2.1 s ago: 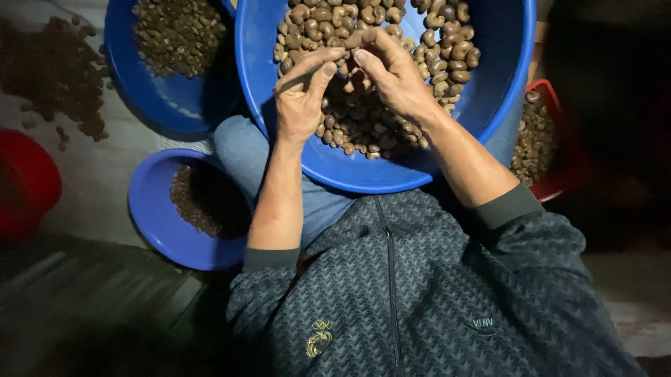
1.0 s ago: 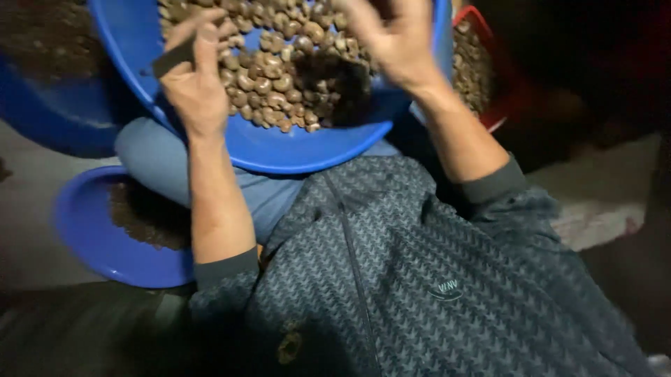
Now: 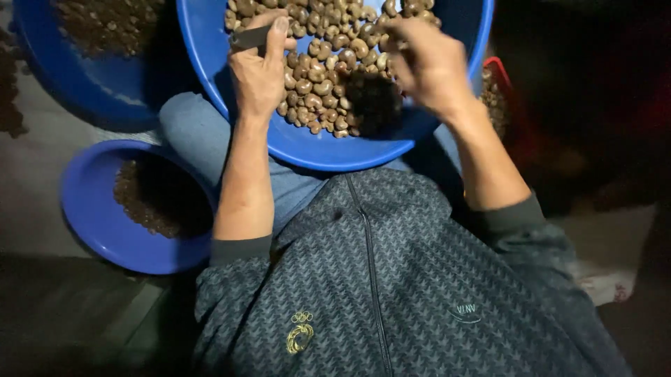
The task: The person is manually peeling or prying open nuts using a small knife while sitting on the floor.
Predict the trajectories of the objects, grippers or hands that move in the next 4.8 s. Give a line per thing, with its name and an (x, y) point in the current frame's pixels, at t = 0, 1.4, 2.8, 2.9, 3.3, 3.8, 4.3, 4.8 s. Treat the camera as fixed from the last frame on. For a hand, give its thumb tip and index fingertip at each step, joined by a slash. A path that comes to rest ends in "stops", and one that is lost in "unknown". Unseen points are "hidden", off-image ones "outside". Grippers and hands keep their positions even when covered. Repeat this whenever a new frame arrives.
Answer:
small dark knife: (253, 38) (261, 41) (267, 49) (272, 56) (268, 50) (263, 47) (268, 50) (274, 56)
left hand: (283, 27)/(285, 15) (290, 34)/(289, 17) (305, 44)/(307, 29) (309, 48)/(313, 35) (307, 42)/(308, 28) (303, 40)/(308, 29) (309, 43)/(311, 30) (310, 50)/(313, 35)
right hand: (395, 52)/(382, 25) (326, 42)/(325, 29) (319, 50)/(308, 20) (320, 50)/(309, 20) (317, 53)/(308, 26) (316, 54)/(320, 44) (321, 43)/(310, 12) (320, 45)/(310, 18)

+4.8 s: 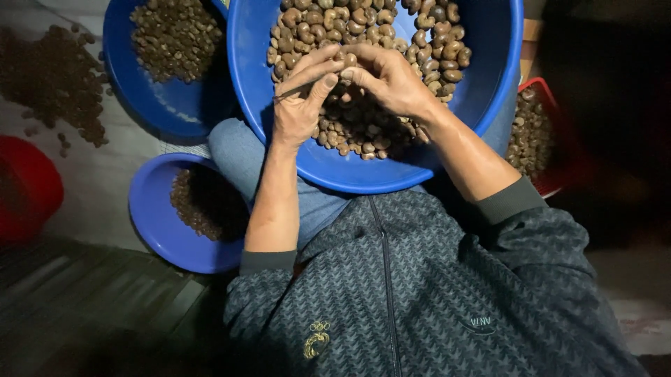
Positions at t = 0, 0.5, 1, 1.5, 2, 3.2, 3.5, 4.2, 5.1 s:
small dark knife: (303, 87) (301, 86) (282, 79) (286, 73) (289, 77) (274, 75) (277, 78) (277, 87) (282, 88)
brown cashew nut: (349, 60) (349, 63) (530, 57) hidden hidden hidden hidden hidden hidden
left hand: (335, 81)/(339, 68) (333, 78)/(336, 63) (312, 71)/(319, 62) (315, 65)/(322, 76) (314, 68)/(316, 54) (304, 65)/(309, 51) (305, 68)/(308, 50) (309, 73)/(312, 58) (316, 77)/(317, 61)
right hand: (345, 76)/(338, 52) (347, 74)/(336, 57) (527, 55)/(520, 47) (537, 138)/(543, 134) (410, 73)/(398, 51) (340, 62)/(347, 61) (330, 57)/(322, 53) (329, 71)/(332, 59) (345, 51)/(335, 56)

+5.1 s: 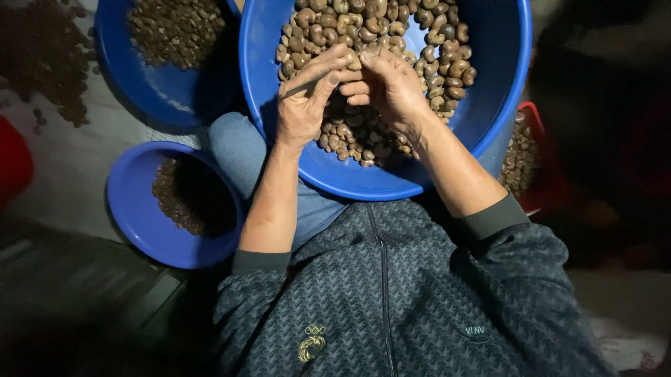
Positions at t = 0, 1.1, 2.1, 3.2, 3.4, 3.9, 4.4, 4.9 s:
small dark knife: (306, 86) (309, 87) (311, 83) (300, 78) (301, 71) (298, 72) (302, 79) (312, 83)
left hand: (341, 79)/(345, 64) (344, 81)/(349, 64) (345, 75)/(348, 59) (328, 70)/(332, 61) (327, 66)/(333, 70) (321, 69)/(325, 63) (334, 71)/(343, 60) (345, 79)/(353, 67)
right hand: (369, 57)/(358, 60) (354, 77)/(346, 45) (359, 75)/(343, 51) (533, 153)/(549, 138) (514, 107)/(518, 88) (357, 103)/(346, 89) (355, 76)/(350, 58) (359, 86)/(353, 59)

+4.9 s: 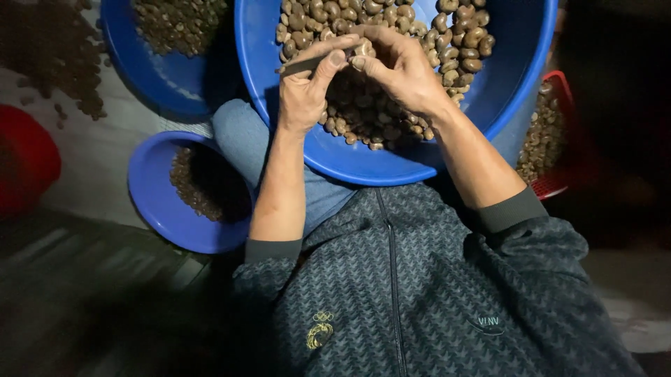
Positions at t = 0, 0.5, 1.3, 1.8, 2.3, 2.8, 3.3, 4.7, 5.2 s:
small dark knife: (306, 64) (308, 70) (305, 65) (308, 67) (309, 69) (307, 70) (290, 63) (293, 52) (306, 69)
left hand: (342, 57)/(350, 42) (348, 64)/(354, 53) (340, 57)/(347, 42) (347, 59)/(352, 44) (347, 61)/(354, 48) (345, 59)/(353, 46) (318, 53)/(323, 39) (318, 47)/(326, 41) (345, 61)/(353, 46)
right hand: (359, 64)/(352, 34) (355, 67)/(356, 31) (352, 67)/(355, 31) (357, 58)/(350, 33) (357, 60)/(354, 34) (354, 63)/(355, 38) (460, 51)/(458, 55) (360, 98)/(356, 85) (373, 50)/(366, 26)

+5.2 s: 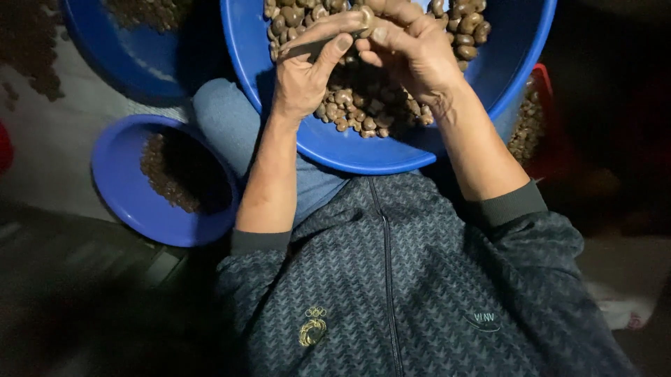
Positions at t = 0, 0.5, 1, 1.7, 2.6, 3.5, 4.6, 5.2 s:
brown cashew nut: (362, 20) (367, 19) (371, 35) (371, 38) (371, 31) (371, 29) (587, 61) hidden
left hand: (351, 42)/(360, 25) (354, 48)/(359, 32) (349, 40)/(352, 23) (357, 45)/(365, 32) (344, 36)/(352, 21) (361, 50)/(368, 36) (335, 32)/(336, 17) (336, 30)/(339, 16)
right hand: (378, 31)/(371, 5) (376, 41)/(371, 5) (367, 50)/(363, 15) (365, 48)/(361, 18) (363, 45)/(373, 22) (376, 53)/(360, 11) (571, 64)/(582, 45) (561, 106)/(576, 90)

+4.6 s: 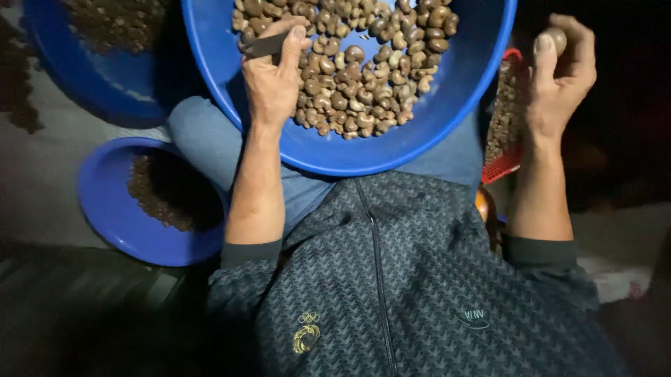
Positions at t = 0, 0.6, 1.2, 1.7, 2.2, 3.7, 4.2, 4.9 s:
small dark knife: (267, 45) (269, 43) (272, 44) (275, 41) (280, 56) (282, 58) stops
left hand: (298, 36)/(298, 20) (300, 34)/(302, 19) (297, 36)/(298, 22) (301, 36)/(301, 16) (318, 49)/(328, 32) (319, 51)/(327, 34) stops
right hand: (539, 45)/(548, 24) (538, 87)/(552, 70) (361, 48)/(352, 29) (348, 50)/(343, 23) (345, 23)/(332, 10) (342, 52)/(335, 30) (335, 47)/(319, 18) (342, 39)/(324, 25)

